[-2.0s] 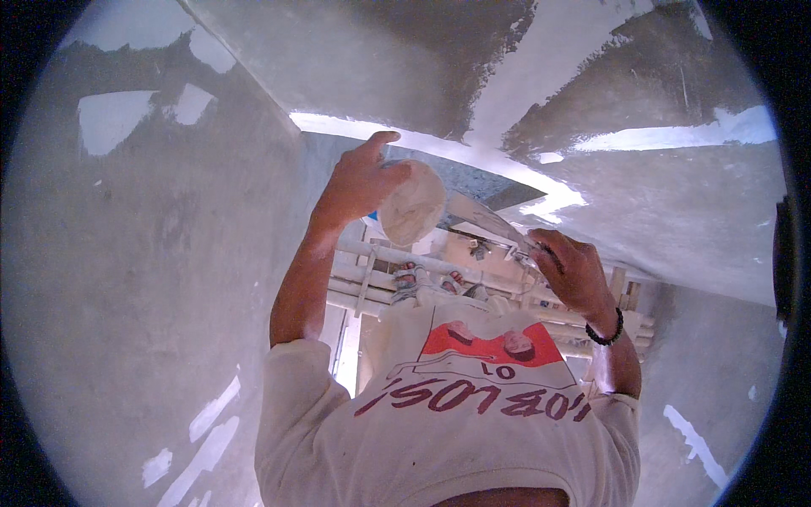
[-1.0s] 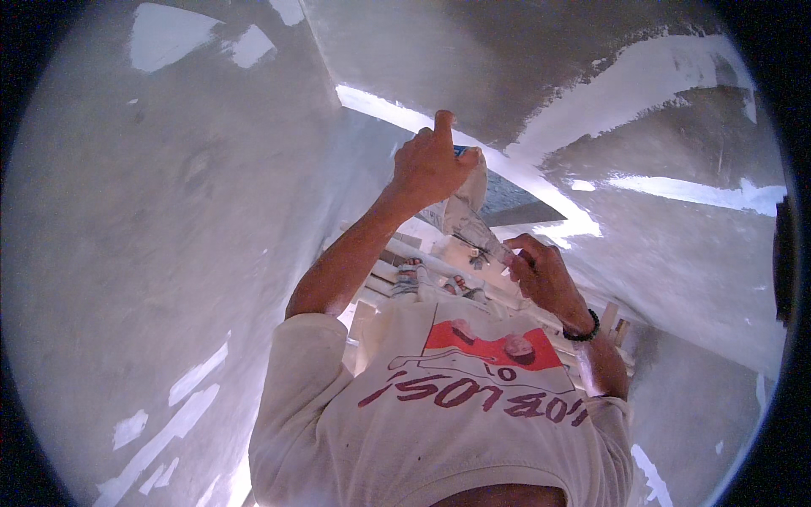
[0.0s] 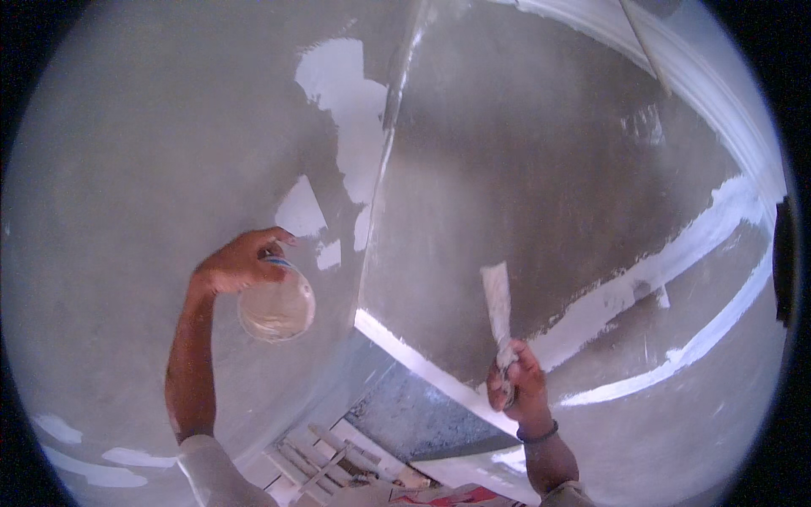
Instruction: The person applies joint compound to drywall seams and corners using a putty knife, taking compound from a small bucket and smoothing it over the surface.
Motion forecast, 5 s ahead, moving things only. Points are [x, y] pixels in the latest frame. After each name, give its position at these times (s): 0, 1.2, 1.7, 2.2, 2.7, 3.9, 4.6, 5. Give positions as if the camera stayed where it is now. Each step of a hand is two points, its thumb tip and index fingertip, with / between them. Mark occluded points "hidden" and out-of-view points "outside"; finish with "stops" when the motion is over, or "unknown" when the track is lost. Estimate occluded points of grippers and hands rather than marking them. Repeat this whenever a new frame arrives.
small tub of joint compound: [276, 302] [264, 302] [263, 301] [260, 303] [263, 301] [387, 313] [399, 311] [373, 278]
putty knife: [502, 330] outside outside outside outside [432, 303] [445, 340] [469, 287]
left hand: [288, 278]/[289, 243] [280, 283]/[287, 243] [278, 281]/[285, 244] [276, 285]/[283, 247] [279, 276]/[284, 238] [402, 274]/[376, 242] [419, 270]/[390, 245] [370, 238]/[350, 219]
right hand: [515, 363]/[506, 341] outside outside outside outside [476, 318]/[458, 305] [475, 342]/[459, 337] [501, 315]/[479, 298]

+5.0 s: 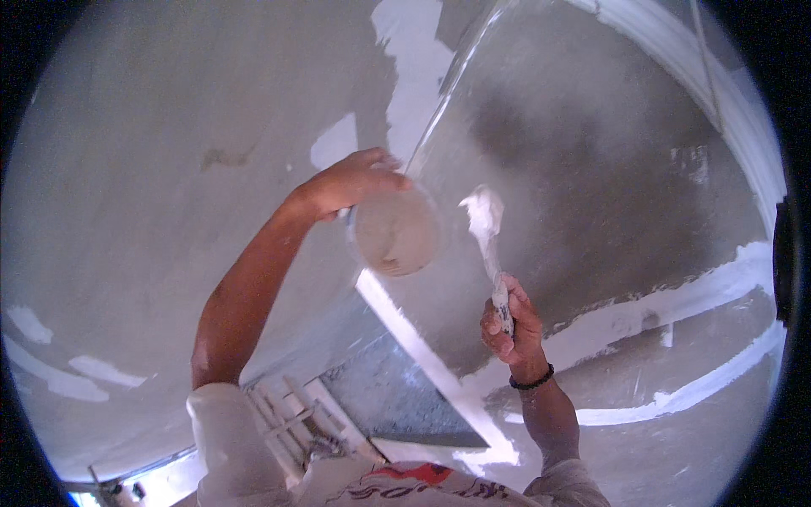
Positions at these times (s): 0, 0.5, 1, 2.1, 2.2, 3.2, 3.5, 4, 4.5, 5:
small tub of joint compound: [395, 228] [304, 204] [300, 218] [300, 222] [301, 222] [296, 220] [306, 215] [375, 216] [401, 242] [415, 248]
putty knife: [492, 260] outside outside outside outside outside [552, 13] [465, 245] [446, 238] [443, 277]
left hand: [405, 184]/[386, 165] [325, 175]/[336, 149] [323, 194]/[337, 160] [324, 196]/[336, 169] [325, 198]/[337, 169] [326, 197]/[339, 168] [327, 188]/[337, 163] [384, 173]/[375, 160] [421, 204]/[401, 172] [437, 219]/[413, 177]
right hand: [517, 297]/[499, 274] [594, 3]/outside outside outside outside outside [584, 13]/[568, 3] [511, 277]/[501, 252] [478, 267]/[468, 247] [472, 297]/[461, 285]

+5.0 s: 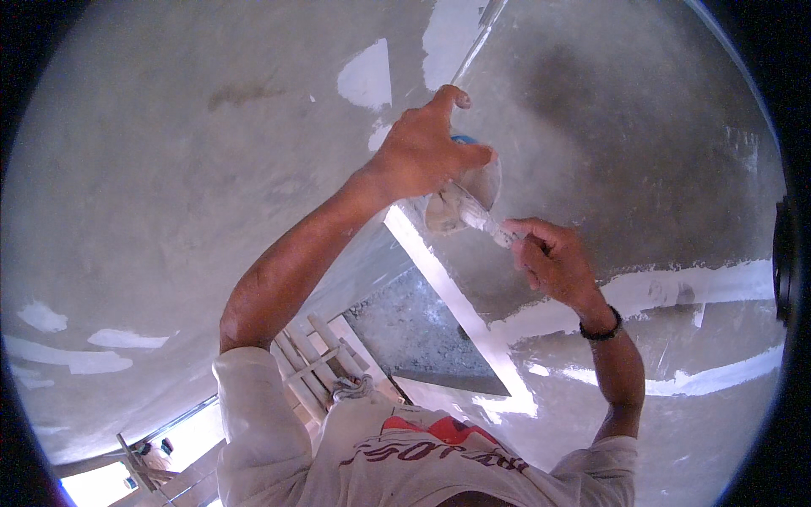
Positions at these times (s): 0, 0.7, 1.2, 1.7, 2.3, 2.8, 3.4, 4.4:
small tub of joint compound: [459, 188] [380, 129] [342, 123] [340, 128] [335, 130] [338, 132] [326, 131] [336, 136]
putty knife: [488, 222] [616, 136] hidden hidden hidden hidden hidden hidden
left hand: [486, 157]/[457, 109] [404, 83]/[389, 52] [362, 88]/[371, 54] [362, 101]/[375, 64] [360, 99]/[374, 67] [361, 104]/[370, 71] [355, 104]/[368, 71] [359, 109]/[369, 76]
right hand: [518, 247]/[507, 232] [637, 186]/[626, 154] unknown

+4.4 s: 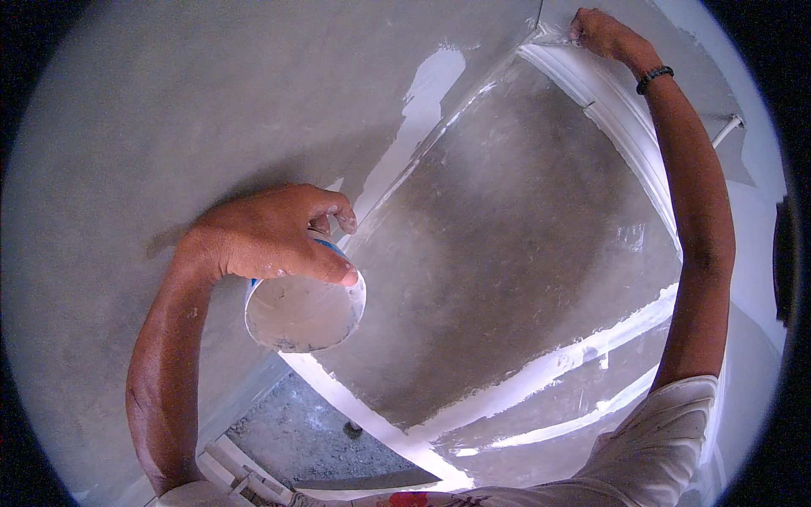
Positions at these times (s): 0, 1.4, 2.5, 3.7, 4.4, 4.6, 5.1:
small tub of joint compound: [305, 308] [309, 302] [391, 307] [313, 283] [318, 291] stops
putty knife: [559, 35] [574, 50] [443, 302] [562, 181] [576, 60] [567, 56] [558, 59]
left hand: [346, 284]/[334, 230] [357, 276]/[339, 221] [424, 270]/[383, 227] [366, 238]/[330, 184] [369, 263]/[344, 213] stops
right hand: [589, 32]/[590, 30] [607, 60]/[599, 56] [476, 336]/[466, 315] [574, 218]/[566, 199] [591, 87]/[588, 69] [592, 89]/[584, 74] [587, 85]/[573, 70]

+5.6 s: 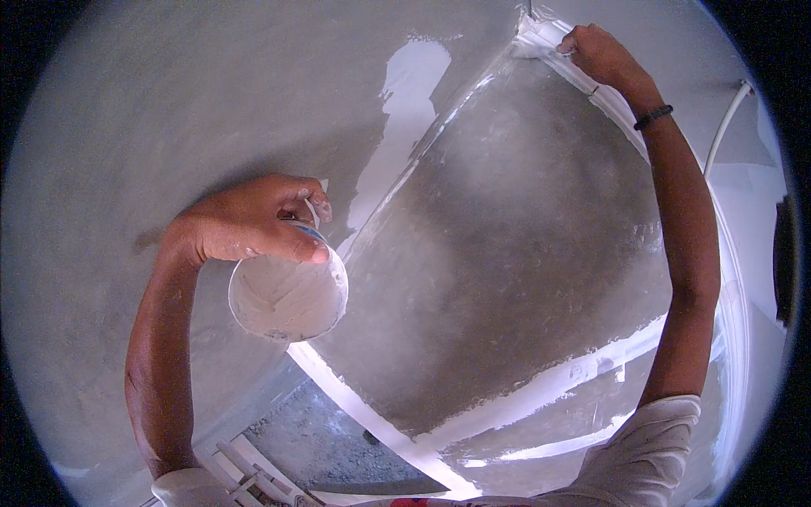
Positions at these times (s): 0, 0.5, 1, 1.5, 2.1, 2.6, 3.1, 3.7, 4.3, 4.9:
putty knife: [547, 39] [547, 25] [532, 22] [532, 14] [529, 18] [527, 14] [542, 14] [583, 59] [577, 55] [564, 158]
left hand: [320, 263]/[315, 221] [318, 269]/[313, 227] [318, 274]/[311, 236] [320, 273]/[310, 234] [317, 275]/[308, 235] [316, 274]/[309, 237] [321, 279]/[312, 238] [320, 280]/[311, 239] [319, 277]/[317, 232] [318, 273]/[313, 233]
right hand: [576, 48]/[563, 41] [574, 41]/[563, 32] [545, 7]/[549, 7] outside [550, 2]/[559, 9] [547, 4]/[549, 0] outside [601, 75]/[592, 53] [591, 68]/[579, 53] [596, 186]/[571, 173]

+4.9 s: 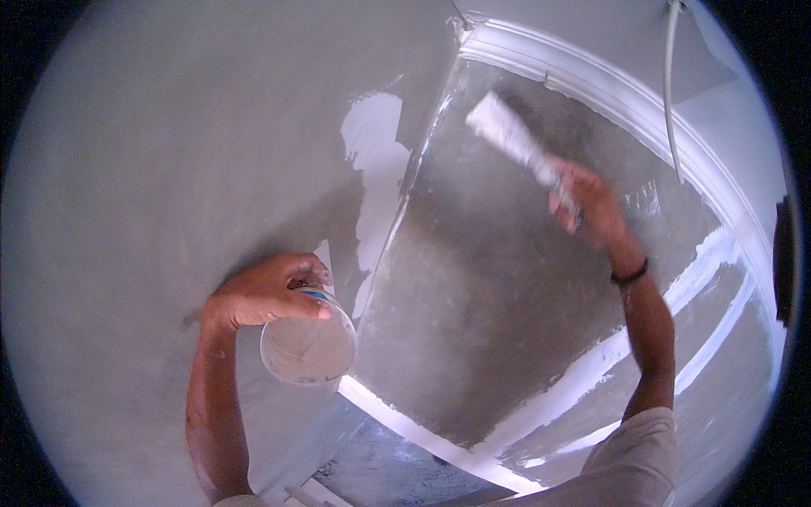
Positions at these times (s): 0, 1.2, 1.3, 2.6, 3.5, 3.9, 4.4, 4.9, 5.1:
small tub of joint compound: [308, 342] [434, 420] [436, 419] [445, 446] [451, 457] [423, 457] [390, 465] [378, 468] [374, 465]
putty knife: [532, 157] [511, 414] [514, 415] [513, 428] [473, 449] [441, 441] [410, 444] [400, 447] [395, 445]
left hand: [329, 318]/[324, 285] [433, 386]/[421, 384] [435, 385]/[423, 382] [433, 419]/[427, 416] [445, 452]/[444, 441] [418, 459]/[407, 443] [385, 466]/[368, 451] [374, 470]/[357, 454] [370, 468]/[354, 452]
right hand: [568, 174]/[546, 167] [530, 438]/[514, 424] [533, 438]/[517, 424] [531, 443]/[519, 432] [486, 433]/[477, 428] [521, 245]/[519, 229] [537, 67]/[539, 62] [545, 71]/[547, 76] [546, 72]/[547, 80]

